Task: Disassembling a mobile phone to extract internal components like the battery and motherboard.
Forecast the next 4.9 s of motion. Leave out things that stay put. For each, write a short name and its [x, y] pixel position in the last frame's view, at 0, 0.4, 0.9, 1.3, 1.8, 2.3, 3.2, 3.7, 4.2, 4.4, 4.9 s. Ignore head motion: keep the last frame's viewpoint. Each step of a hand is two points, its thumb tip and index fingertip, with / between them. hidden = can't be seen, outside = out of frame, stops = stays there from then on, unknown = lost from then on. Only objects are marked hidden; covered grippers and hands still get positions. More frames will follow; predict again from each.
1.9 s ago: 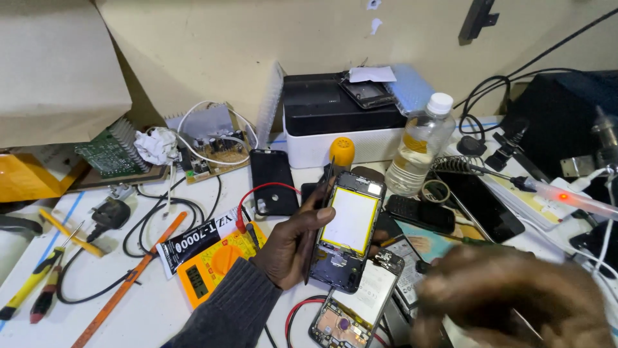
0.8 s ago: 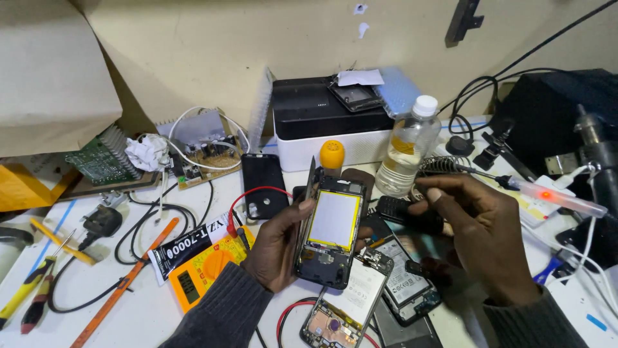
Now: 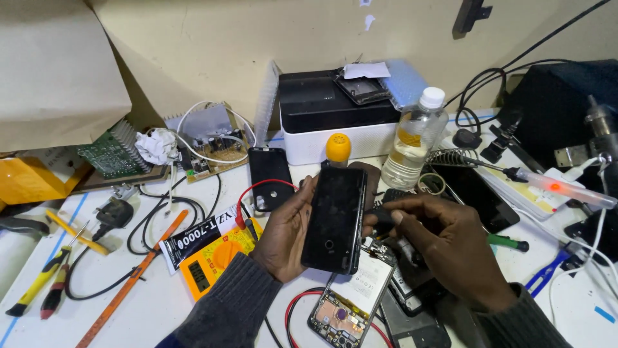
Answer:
black smartphone with loose back cover: [335, 220] [335, 216] [334, 204] [336, 201] [343, 202] [348, 201] [401, 240] [411, 250] [397, 240] [388, 200] [349, 203]
left hand: [311, 179]/[357, 182] [315, 185]/[332, 159] [312, 175]/[319, 154] [309, 170]/[318, 148] [314, 172]/[325, 149] [327, 176]/[326, 150] [398, 216]/[409, 186] [404, 226]/[426, 208] [397, 217]/[415, 202] [361, 194]/[362, 188] [337, 174]/[321, 154]
right hand: [395, 215]/[383, 206] [381, 224]/[369, 218] [366, 243]/[365, 243] [355, 268]/[356, 219] [362, 263]/[359, 214] [376, 248]/[367, 213] [436, 195]/[422, 174] [449, 185]/[433, 178] [426, 211]/[425, 175] [439, 194]/[461, 169] [392, 228]/[413, 219]

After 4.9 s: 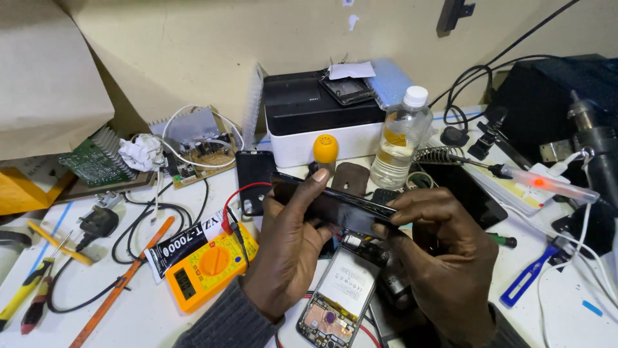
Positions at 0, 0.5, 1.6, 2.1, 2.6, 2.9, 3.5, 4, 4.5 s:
black smartphone with loose back cover: [335, 205] [336, 203] [324, 214] [324, 214] [331, 214] [344, 217] [292, 197] [274, 189] [287, 201]
left hand: [322, 176]/[307, 156] [345, 185]/[327, 156] [346, 188]/[290, 160] [345, 190]/[292, 160] [352, 193]/[300, 159] [344, 183]/[300, 161] [318, 176]/[296, 168] [296, 208]/[263, 154] [311, 212]/[280, 190]
right hand: [379, 229]/[399, 219] [377, 235]/[398, 230] [380, 235]/[376, 232] [380, 241]/[368, 232] [371, 244]/[376, 226] [366, 233]/[362, 238] [420, 211]/[416, 198] [426, 215]/[414, 192] [425, 213]/[420, 196]

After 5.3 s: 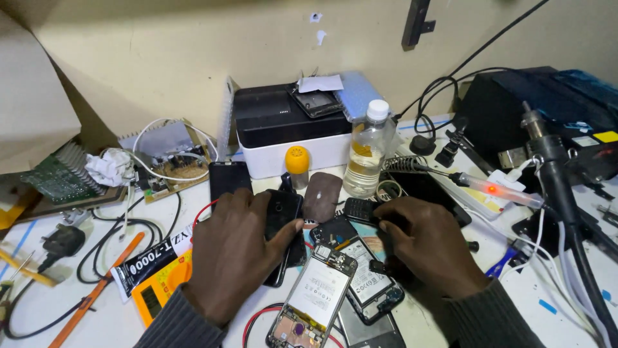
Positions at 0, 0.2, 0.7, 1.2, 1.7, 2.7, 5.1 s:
opened phone with white battery and copper shield: [315, 299] [315, 299] [324, 298] [293, 271] [275, 275] stops
left hand: [298, 223]/[268, 204] [344, 283]/[312, 242] [341, 329]/[306, 245] [308, 291]/[276, 227] [355, 275]/[354, 245] [366, 275]/[366, 263] [364, 273]/[364, 266]
right hand: [385, 227]/[374, 214] [388, 226]/[377, 213] [400, 235]/[381, 240] [393, 276]/[396, 278] [387, 271]/[395, 276] [441, 246]/[437, 233] unknown

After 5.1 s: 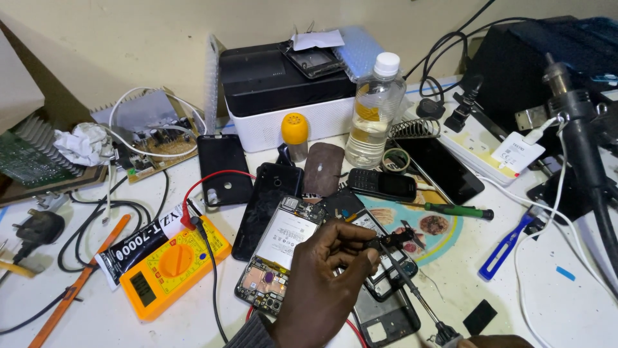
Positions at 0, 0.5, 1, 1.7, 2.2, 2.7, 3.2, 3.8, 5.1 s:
small black phone circuit board: [394, 239] [389, 237] [371, 221] [369, 221] [359, 225] [347, 241] [346, 246] [353, 216] [342, 228]
soldering iron with glowing translucent handle: hidden hidden outside [607, 153] [516, 158] stops
left hand: [375, 249]/[374, 241] [371, 244]/[370, 234] [355, 235]/[354, 222] [354, 230]/[353, 219] [342, 236]/[348, 213] [325, 234]/[333, 203] [323, 231]/[341, 208] [340, 229]/[345, 215] [349, 234]/[337, 212]

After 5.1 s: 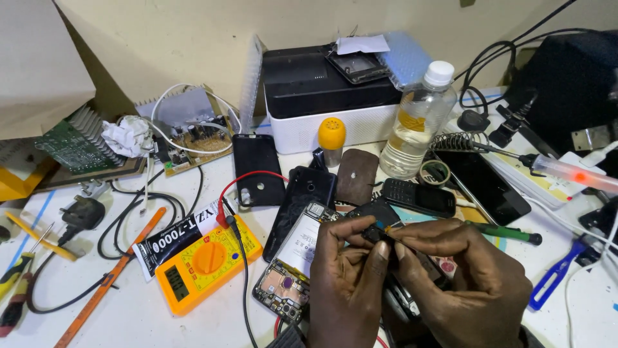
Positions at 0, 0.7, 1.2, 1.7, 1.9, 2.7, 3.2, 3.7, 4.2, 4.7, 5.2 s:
small black phone circuit board: [380, 237] [379, 244] [388, 246] [398, 250] [394, 250] [388, 252] [390, 252] [388, 245] [385, 246] [387, 252] [382, 240]
left hand: [386, 244]/[373, 219] [381, 253]/[375, 229] [388, 254]/[384, 234] [397, 257]/[393, 235] [396, 257]/[380, 236] [389, 259]/[383, 244] [387, 265]/[379, 241] [385, 255]/[374, 230] [382, 252]/[384, 219] [384, 261]/[376, 221] [383, 253]/[369, 215]
right hand: [397, 242]/[407, 242] [392, 250]/[401, 255] [403, 250]/[415, 252] [415, 255]/[429, 247] [413, 259]/[420, 250] [393, 262]/[400, 249] [394, 258]/[400, 250] [407, 271]/[405, 261] [389, 262]/[404, 253] [398, 259]/[398, 239] [415, 264]/[400, 250]

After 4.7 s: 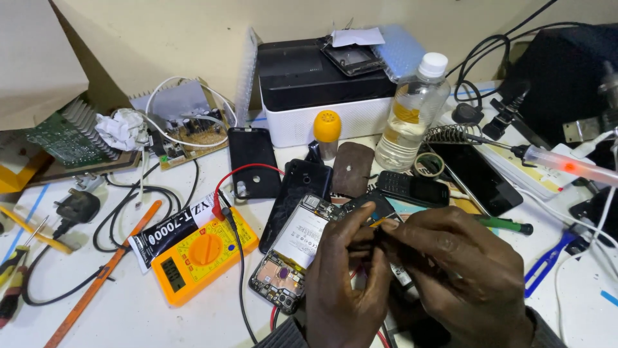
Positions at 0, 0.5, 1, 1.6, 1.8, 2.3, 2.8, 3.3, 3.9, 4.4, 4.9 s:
small black phone circuit board: [381, 237] [377, 226] [386, 226] [386, 244] [382, 235] [382, 224] [389, 230] [393, 231] [396, 235] [393, 231] [392, 231]
thin metal pin tool: hidden hidden hidden hidden [441, 210] [411, 226] [416, 232] [418, 240] [419, 237] [417, 236] [416, 241]
left hand: [379, 246]/[371, 207] [378, 239]/[364, 202] [385, 239]/[381, 204] [377, 236]/[370, 200] [378, 238]/[371, 200] [385, 238]/[376, 197] [393, 244]/[384, 206] [392, 244]/[390, 206] [395, 245]/[394, 208] [396, 247]/[391, 208] [395, 246]/[388, 210]
right hand: [392, 244]/[392, 224] [409, 249]/[394, 234] [408, 233]/[411, 222] [429, 219]/[422, 210] [427, 224]/[424, 189] [422, 227]/[423, 208] [405, 240]/[420, 231] [404, 249]/[433, 246] [408, 243]/[438, 243] [410, 243]/[439, 244] [406, 245]/[434, 242]

